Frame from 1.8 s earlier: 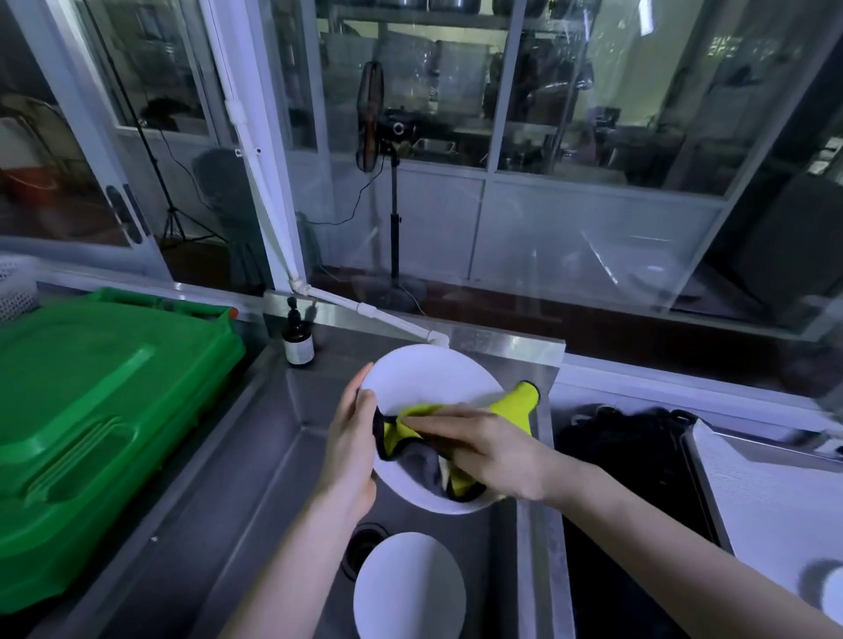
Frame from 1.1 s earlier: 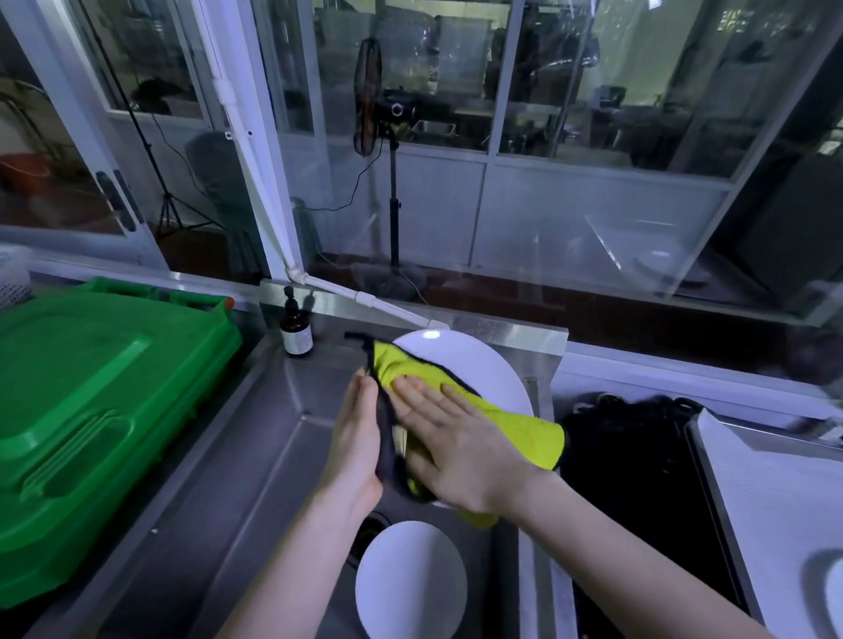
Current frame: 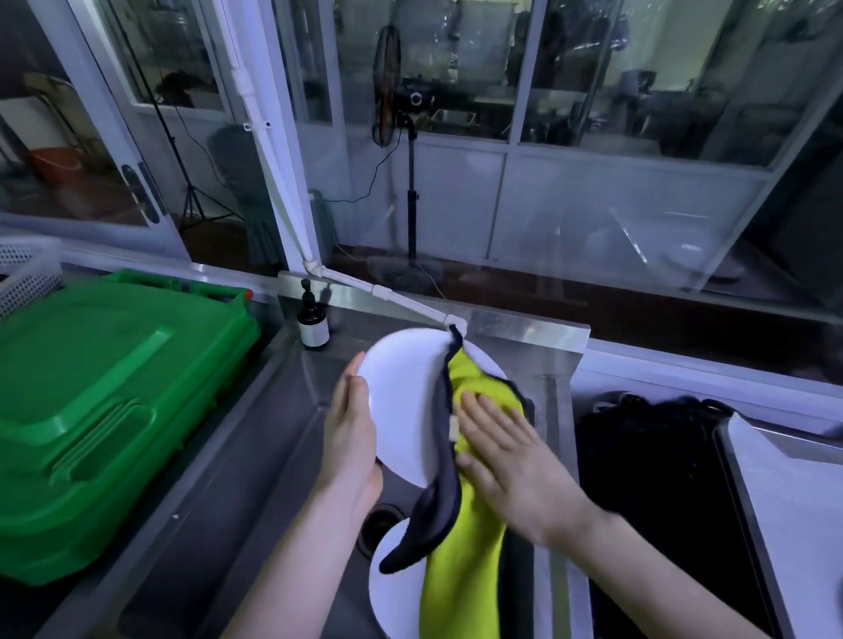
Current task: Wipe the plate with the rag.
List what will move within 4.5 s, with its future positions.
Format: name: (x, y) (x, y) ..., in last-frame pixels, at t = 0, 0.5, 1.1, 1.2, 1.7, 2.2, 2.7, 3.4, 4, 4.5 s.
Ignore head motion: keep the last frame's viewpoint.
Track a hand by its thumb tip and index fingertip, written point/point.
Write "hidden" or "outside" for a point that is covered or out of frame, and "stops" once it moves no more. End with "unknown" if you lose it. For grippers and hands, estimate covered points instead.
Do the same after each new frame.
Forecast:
white round plate: (435, 411) (463, 422) (471, 427) (465, 425) (455, 425) (442, 418) (449, 453) (450, 443) (444, 395) (446, 413)
yellow and grey rag: (468, 481) (473, 445) (481, 433) (485, 429) (460, 438) (467, 486) (511, 463) (530, 466) (475, 484) (529, 458)
left hand: (357, 374)/(368, 349) (382, 377)/(399, 354) (390, 386)/(409, 374) (387, 386)/(402, 362) (372, 387)/(387, 364) (349, 382)/(369, 354) (366, 384)/(395, 359) (385, 363)/(413, 344) (369, 367)/(384, 353) (373, 361)/(397, 355)
right hand: (456, 459)/(455, 401) (427, 400)/(431, 346) (425, 414)/(415, 368) (441, 383)/(441, 336) (416, 474)/(402, 421) (485, 368)/(482, 339) (454, 370)/(458, 350) (487, 368)/(489, 371) (508, 371)/(502, 373) (503, 372)/(498, 370)

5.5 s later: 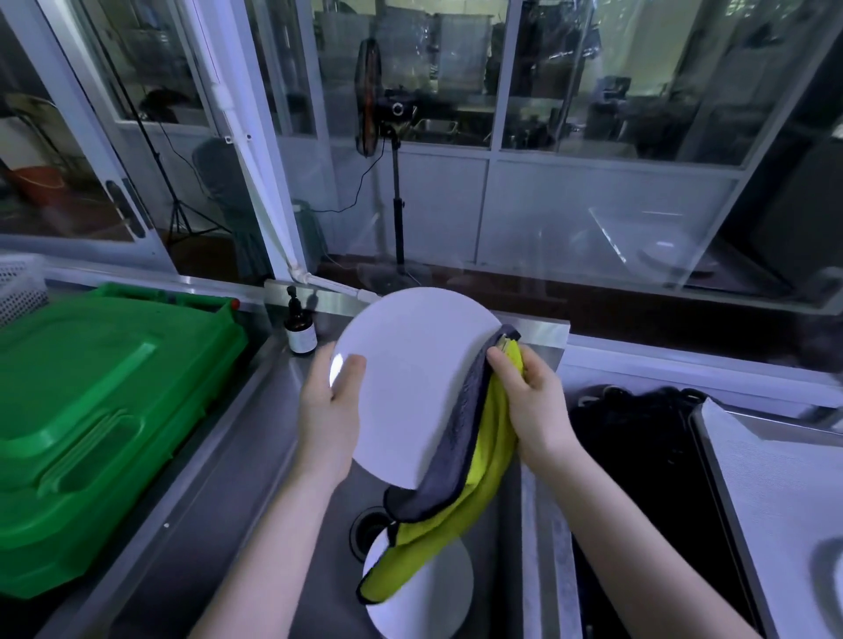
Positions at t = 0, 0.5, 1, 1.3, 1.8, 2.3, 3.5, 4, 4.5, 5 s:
white round plate: (424, 389) (418, 396) (417, 449) (428, 385) (421, 427) (421, 449) (425, 407) (428, 397) (411, 455) (425, 388)
yellow and grey rag: (461, 468) (497, 443) (501, 451) (466, 462) (505, 437) (495, 469) (485, 472) (494, 453) (489, 463) (468, 448)
left hand: (357, 355)/(363, 342) (352, 348)/(364, 334) (410, 359)/(412, 347) (359, 365)/(366, 371) (382, 353)/(391, 364) (400, 362)/(395, 378) (357, 364)/(367, 372) (358, 354)/(363, 349) (415, 369)/(423, 352) (364, 350)/(369, 346)
right hand: (489, 350)/(482, 360) (485, 356)/(478, 362) (435, 364)/(447, 376) (498, 348)/(488, 357) (445, 346)/(458, 357) (454, 363)/(471, 378) (490, 368)/(493, 387) (495, 340)/(492, 361) (439, 367)/(454, 383) (491, 335)/(488, 350)

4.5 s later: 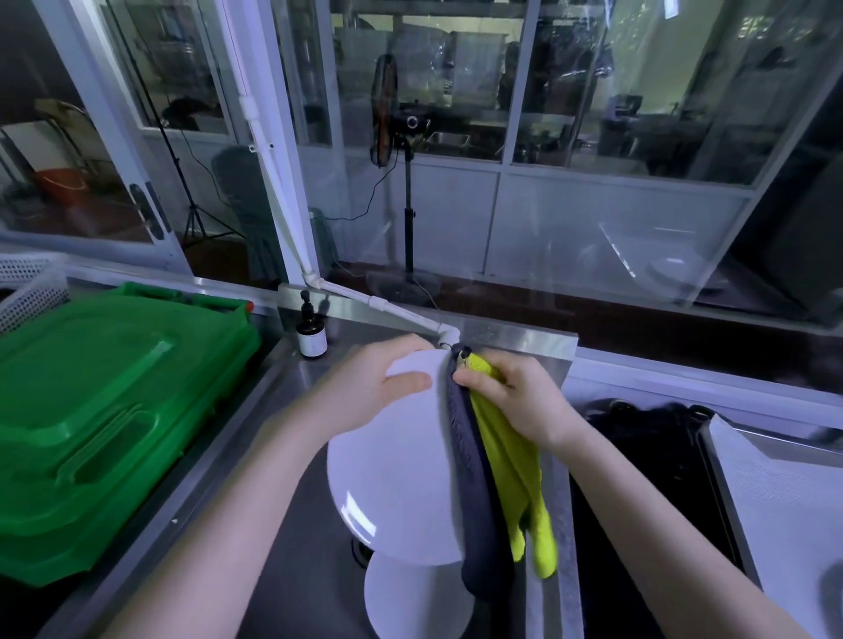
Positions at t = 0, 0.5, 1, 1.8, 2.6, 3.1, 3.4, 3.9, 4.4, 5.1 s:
white round plate: (421, 457) (437, 392) (441, 390) (444, 397) (408, 394) (415, 401) (421, 389) (418, 389) (408, 388) (428, 407)
yellow and grey rag: (498, 468) (477, 453) (487, 464) (483, 463) (448, 434) (434, 463) (443, 431) (437, 430) (422, 464) (441, 425)
left hand: (428, 373)/(435, 357) (379, 353)/(383, 350) (374, 362)/(381, 376) (381, 363)/(394, 360) (400, 345)/(399, 357) (380, 374)/(360, 371) (375, 371)/(378, 343) (366, 368)/(367, 339) (362, 362)/(356, 332) (368, 350)/(367, 317)
right hand: (451, 372)/(466, 388) (503, 343)/(499, 358) (514, 345)/(503, 361) (511, 353)/(503, 365) (447, 415)/(449, 425) (478, 402)/(477, 431) (393, 422)/(386, 386) (397, 429)/(388, 396) (406, 433)/(395, 409) (386, 394)/(370, 356)

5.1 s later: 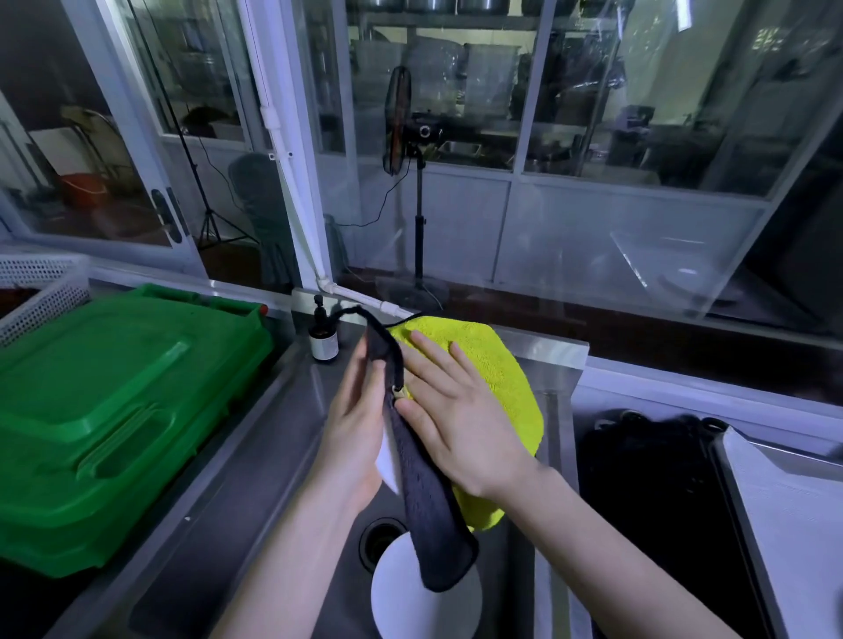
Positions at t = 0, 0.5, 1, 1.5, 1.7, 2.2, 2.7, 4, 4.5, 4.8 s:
white round plate: (441, 411) (435, 415) (397, 381) (404, 381) (394, 385) (443, 404) (442, 410) (411, 389) (443, 384) (469, 366)
yellow and grey rag: (454, 428) (448, 429) (433, 513) (419, 437) (430, 502) (442, 419) (444, 435) (463, 483) (555, 538) (519, 484)
left hand: (384, 354)/(383, 321) (371, 355)/(384, 331) (318, 350)/(328, 329) (319, 350)/(332, 331) (327, 361)/(328, 349) (360, 367)/(372, 343) (362, 362)/(398, 353) (341, 363)/(341, 336) (378, 352)/(383, 336) (413, 332)/(421, 337)
right hand: (401, 396)/(385, 359) (395, 402)/(380, 368) (471, 403)/(459, 363) (389, 462)/(371, 413) (470, 415)/(458, 375) (397, 381)/(389, 341) (391, 413)/(375, 373) (501, 427)/(487, 450) (515, 420)/(498, 389) (546, 380)/(535, 365)

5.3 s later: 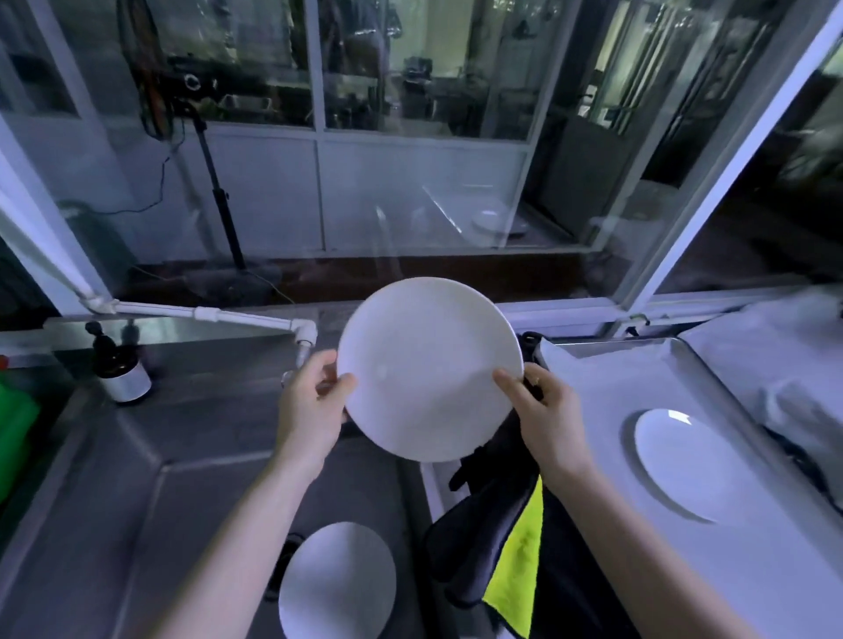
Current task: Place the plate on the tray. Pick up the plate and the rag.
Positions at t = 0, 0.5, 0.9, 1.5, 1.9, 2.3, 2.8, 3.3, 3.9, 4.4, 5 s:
white round plate: (429, 369) (580, 398) (692, 447) (680, 461) (677, 467) (672, 471) (664, 454) stops
yellow and grey rag: (498, 527) (696, 548) (763, 587) (749, 601) (737, 604) (734, 611) (737, 568) (568, 544) (473, 554) (483, 567) (463, 558)
white round plate: (337, 585) (337, 585) (337, 585) (337, 585) (337, 585) (337, 585) (337, 585) (337, 585) (339, 587) (342, 592) (325, 561)
left hand: (349, 379)/(350, 358) (519, 400)/(526, 383) (647, 440)/(645, 425) (650, 455)/(658, 447) (649, 460)/(652, 462) (645, 460)/(619, 440) (609, 451)/(616, 443) (371, 546)/(360, 520) (297, 609)/(288, 566) (277, 620)/(282, 576) (270, 579)/(274, 534)
right hand: (498, 371)/(507, 399) (686, 440)/(699, 401) (808, 494)/(818, 466) (769, 506)/(760, 468) (761, 509)/(752, 473) (759, 514)/(747, 480) (667, 468)/(655, 438) (430, 512)/(409, 484) (373, 556)/(370, 528) (378, 566)/(382, 544) (368, 536)/(366, 509)

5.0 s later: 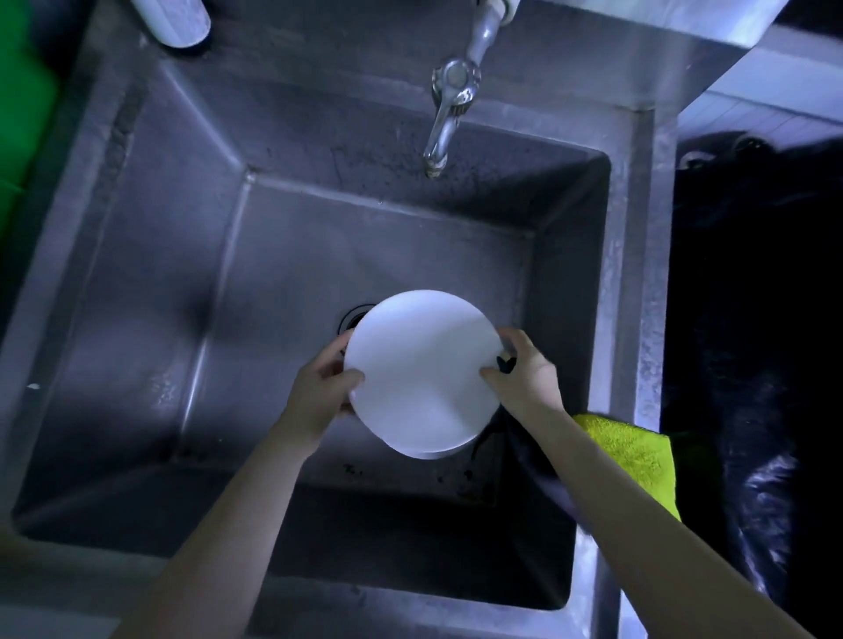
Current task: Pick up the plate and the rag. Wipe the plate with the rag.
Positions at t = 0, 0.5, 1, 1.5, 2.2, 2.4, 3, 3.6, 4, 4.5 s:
yellow and grey rag: (613, 461) (657, 488) outside (646, 430) (598, 517) (364, 580) (507, 386) (598, 465) (521, 320) (516, 401)
white round plate: (424, 370) (478, 333) (597, 355) (587, 344) (511, 304) (617, 288) (448, 234) (481, 291) (539, 288) (486, 279)
left hand: (361, 378)/(372, 327) (371, 312)/(384, 272) (439, 296)/(470, 213) (333, 203)/(385, 126) (161, 145)/outside (231, 145)/(289, 32) (178, 177)/(122, 1) (216, 201)/(179, 51) (281, 196)/(298, 63) (257, 200)/(324, 143)
right hand: (486, 371)/(491, 335) (585, 332)/(602, 274) unknown

